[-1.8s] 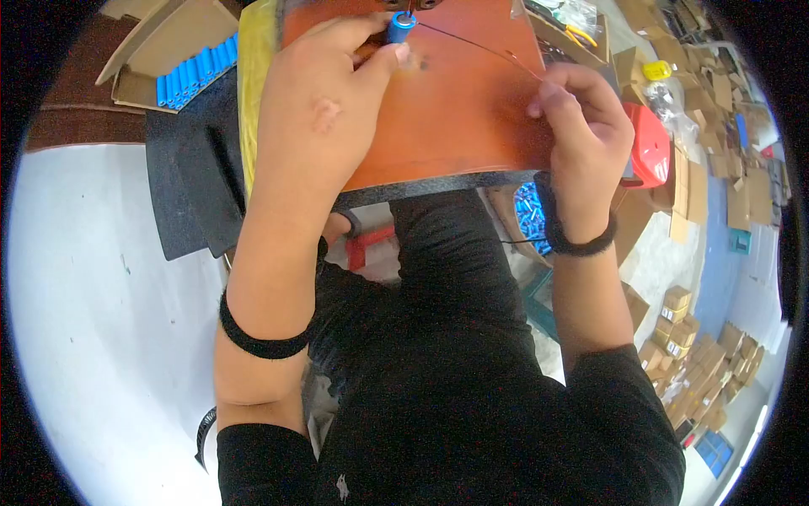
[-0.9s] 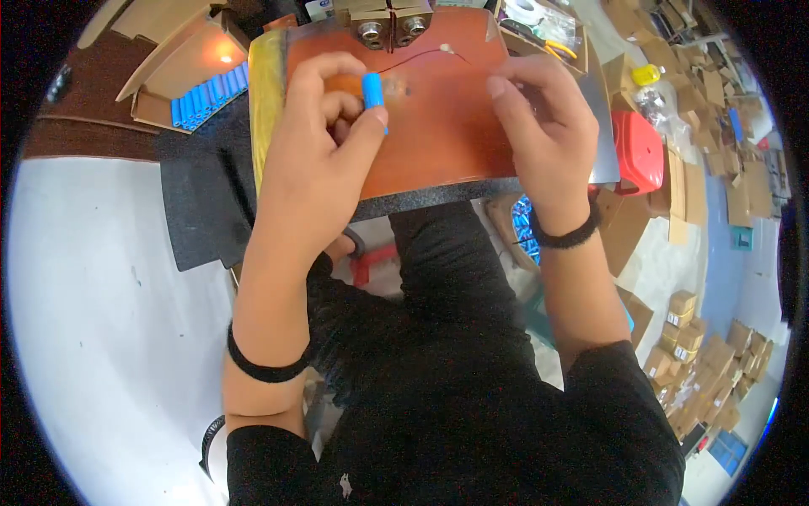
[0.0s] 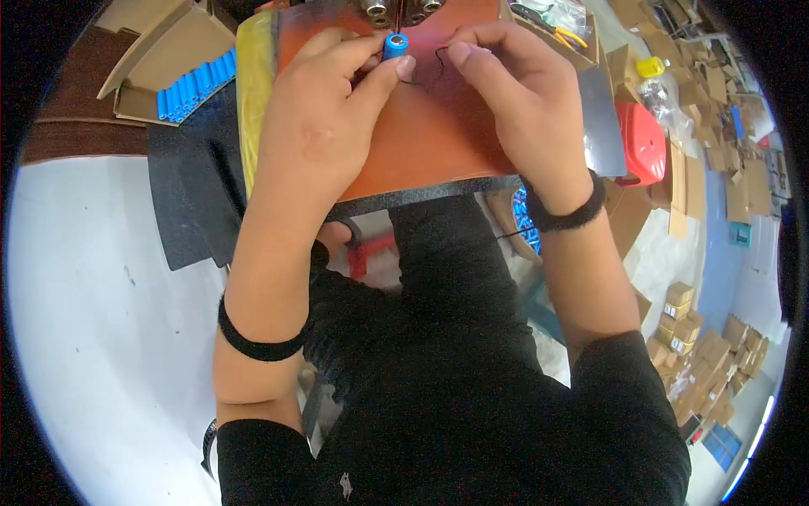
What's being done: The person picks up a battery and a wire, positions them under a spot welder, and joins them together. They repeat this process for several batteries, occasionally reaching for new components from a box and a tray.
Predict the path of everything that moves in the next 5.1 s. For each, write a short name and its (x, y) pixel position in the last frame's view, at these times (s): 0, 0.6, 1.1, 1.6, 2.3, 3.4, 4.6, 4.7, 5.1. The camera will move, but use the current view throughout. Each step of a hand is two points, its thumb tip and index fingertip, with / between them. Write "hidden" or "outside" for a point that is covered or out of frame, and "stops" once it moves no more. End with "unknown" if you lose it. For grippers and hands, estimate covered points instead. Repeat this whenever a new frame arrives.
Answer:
blue cylindrical battery: (394, 51) (393, 42) (395, 49) (399, 54) (395, 51) (434, 83) hidden hidden hidden
blue cylindrical battery: hidden hidden hidden hidden hidden hidden (336, 95) (328, 96) (340, 80)
left hand: (406, 68)/(386, 44) (410, 59)/(386, 42) (406, 69)/(383, 60) (409, 72)/(389, 55) (403, 71)/(383, 52) (408, 119)/(399, 77) (321, 110)/(332, 78) (321, 112)/(327, 81) (333, 90)/(338, 58)
right hand: (458, 55)/(454, 51) (459, 44)/(460, 48) (454, 57)/(451, 55) (456, 69)/(455, 63) (453, 70)/(450, 62) (505, 76)/(500, 69) (551, 134)/(555, 126) (562, 126)/(565, 120) (632, 99)/(631, 84)

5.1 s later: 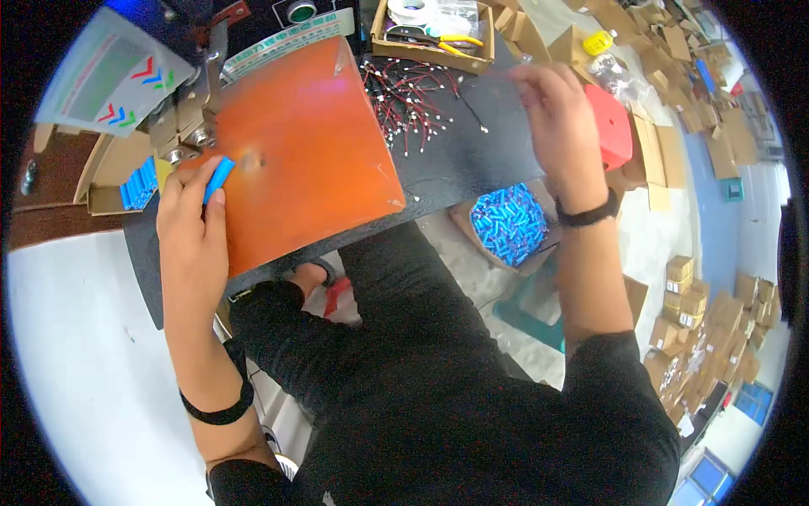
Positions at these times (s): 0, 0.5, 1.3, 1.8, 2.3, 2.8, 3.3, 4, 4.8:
blue cylindrical battery: (219, 178) (222, 174) (247, 150) (242, 144) (240, 145) (242, 142) (243, 141) (249, 147) (248, 137)
red and black wire: hidden hidden (357, 129) (326, 93) (332, 90) (327, 92) (316, 101) (279, 132) (249, 141)
left hand: (214, 190)/(214, 160) (226, 181)/(220, 157) (254, 162)/(243, 146) (245, 162)/(228, 150) (248, 162)/(227, 140) (246, 160)/(228, 141) (246, 160)/(233, 144) (256, 167)/(247, 149) (252, 157)/(243, 139)
right hand: (524, 87)/(519, 68) (544, 47)/(538, 29) (455, 125)/(463, 115) (385, 101)/(390, 88) (389, 106)/(397, 90) (386, 103)/(391, 88) (378, 101)/(381, 86) (306, 112)/(305, 88) (288, 122)/(283, 97)

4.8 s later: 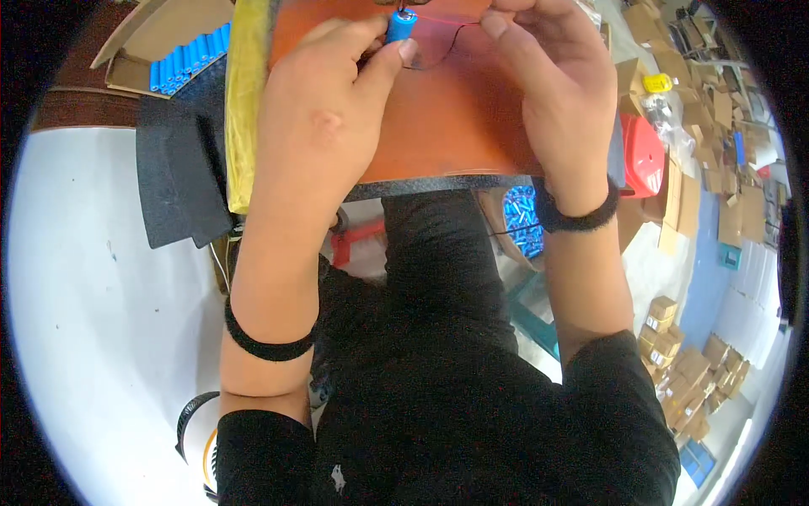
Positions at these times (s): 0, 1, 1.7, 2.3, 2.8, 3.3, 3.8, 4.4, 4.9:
blue cylindrical battery: (399, 29) (385, 30) (435, 63) hidden hidden hidden hidden hidden hidden
red and black wire: (460, 28) (458, 30) (501, 49) hidden hidden hidden hidden hidden hidden
blue cylindrical battery: hidden hidden hidden hidden (352, 81) (339, 74) (337, 75) (385, 41) (385, 44)
red and black wire: hidden hidden hidden hidden hidden hidden hidden (530, 72) (482, 92)
left hand: (401, 51)/(383, 30) (388, 50)/(377, 34) (436, 83)/(413, 60) (195, 51)/(195, 46) (324, 93)/(338, 56) (333, 91)/(337, 59) (335, 86)/(333, 59) (384, 58)/(371, 36) (384, 62)/(366, 36)
right hand: (534, 40)/(546, 16) (490, 27)/(498, 8) (529, 58)/(531, 36) (595, 248)/(604, 233) (550, 114)/(553, 104) (542, 112)/(545, 104) (616, 89)/(617, 88) (567, 115)/(579, 109) (526, 129)/(546, 119)

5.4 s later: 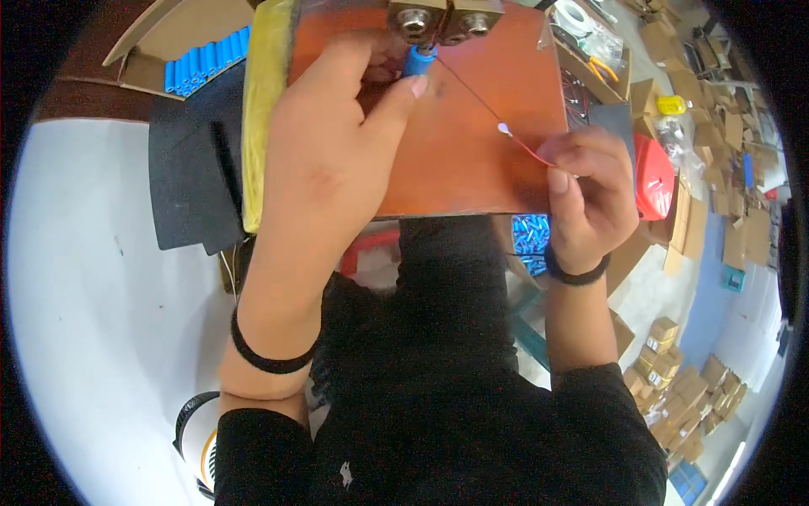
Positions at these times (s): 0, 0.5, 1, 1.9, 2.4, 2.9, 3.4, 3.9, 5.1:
blue cylindrical battery: (418, 62) (413, 94) (424, 67) (421, 52) (413, 51) (614, 232) hidden hidden hidden
red and black wire: (503, 128) (494, 74) (467, 61) (457, 45) (453, 40) hidden hidden hidden hidden
blue cylindrical battery: hidden hidden hidden hidden hidden hidden hidden (356, 91) (411, 63)
left hand: (430, 75)/(405, 39) (417, 105)/(403, 68) (420, 93)/(405, 63) (419, 77)/(396, 51) (414, 75)/(396, 49) (212, 62)/(218, 38) (193, 63)/(200, 47) (345, 110)/(356, 67) (421, 88)/(393, 59)
right hand: (543, 166)/(561, 158) (559, 119)/(565, 113) (530, 82)/(514, 86) (513, 42)/(503, 65) (500, 46)/(492, 64) (646, 250)/(638, 251) (596, 173)/(603, 160) (644, 133)/(644, 130) (592, 125)/(605, 119)

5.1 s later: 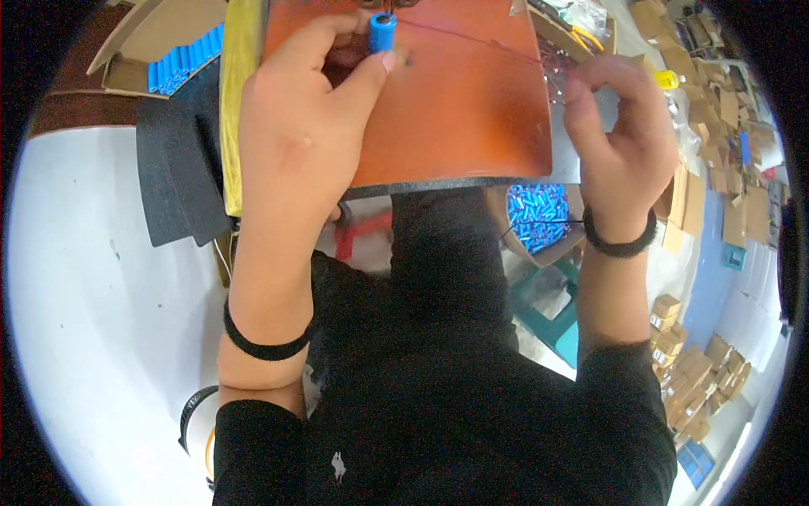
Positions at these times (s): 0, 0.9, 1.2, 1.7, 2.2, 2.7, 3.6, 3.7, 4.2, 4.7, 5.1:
blue cylindrical battery: (382, 34) (396, 39) (392, 30) (392, 26) (388, 23) (608, 205) hidden hidden hidden hidden hidden
red and black wire: (490, 43) (441, 21) (437, 5) (435, 2) (442, 2) hidden hidden hidden hidden hidden hidden
blue cylindrical battery: hidden hidden hidden hidden hidden hidden (300, 81) (306, 76) (336, 56) (384, 51) (380, 56)
left hand: (392, 57)/(365, 33) (397, 64)/(381, 37) (391, 57)/(379, 34) (394, 53)/(373, 37) (395, 49)/(373, 24) (187, 58)/(185, 40) (288, 97)/(301, 57) (293, 91)/(308, 54) (336, 77)/(325, 39) (391, 72)/(377, 39) (380, 75)/(369, 46)
right hand: (573, 83)/(585, 75) (532, 45)/(523, 32) (519, 16)/(513, 22) (494, 11)/(497, 20) (486, 14)/(489, 23) (657, 215)/(655, 215) (562, 98)/(563, 89) (560, 99)/(563, 89) (604, 79)/(606, 73) (607, 99)/(608, 91) (662, 104)/(664, 99)

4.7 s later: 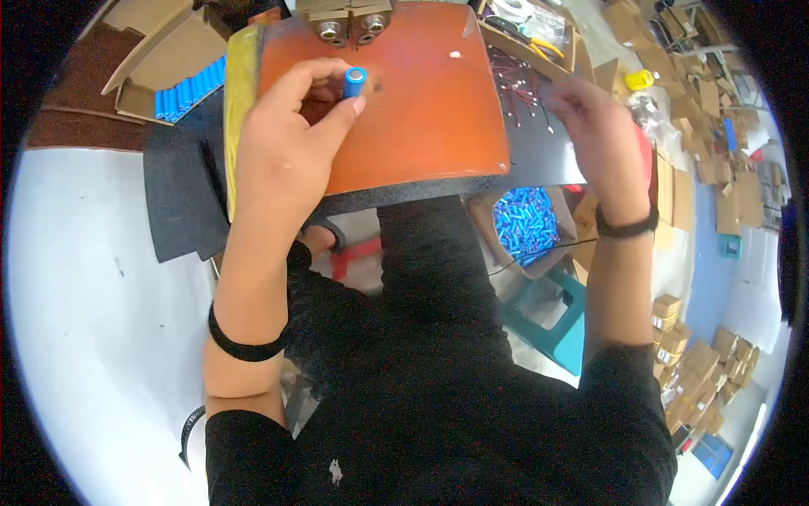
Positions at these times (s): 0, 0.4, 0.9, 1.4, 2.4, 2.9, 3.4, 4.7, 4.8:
blue cylindrical battery: (354, 85) (351, 89) (361, 83) (348, 87) (359, 64) (362, 64) (373, 113) (356, 67) (355, 67)
red and black wire: (487, 68) hidden hidden hidden (454, 74) (446, 74) (396, 65) (389, 57) (388, 57)
left hand: (360, 102)/(348, 75) (351, 105)/(342, 82) (363, 101)/(355, 73) (358, 108)/(343, 78) (361, 85)/(338, 65) (365, 83)/(344, 65) (379, 148)/(369, 96) (349, 87)/(337, 65) (349, 87)/(337, 64)
right hand: (557, 102)/(558, 94) (613, 96)/(616, 92) (616, 112)/(612, 99) (619, 114)/(616, 108) (523, 95)/(520, 85) (513, 96)/(511, 85) (467, 101)/(464, 55) (433, 63)/(435, 28) (433, 64)/(435, 29)

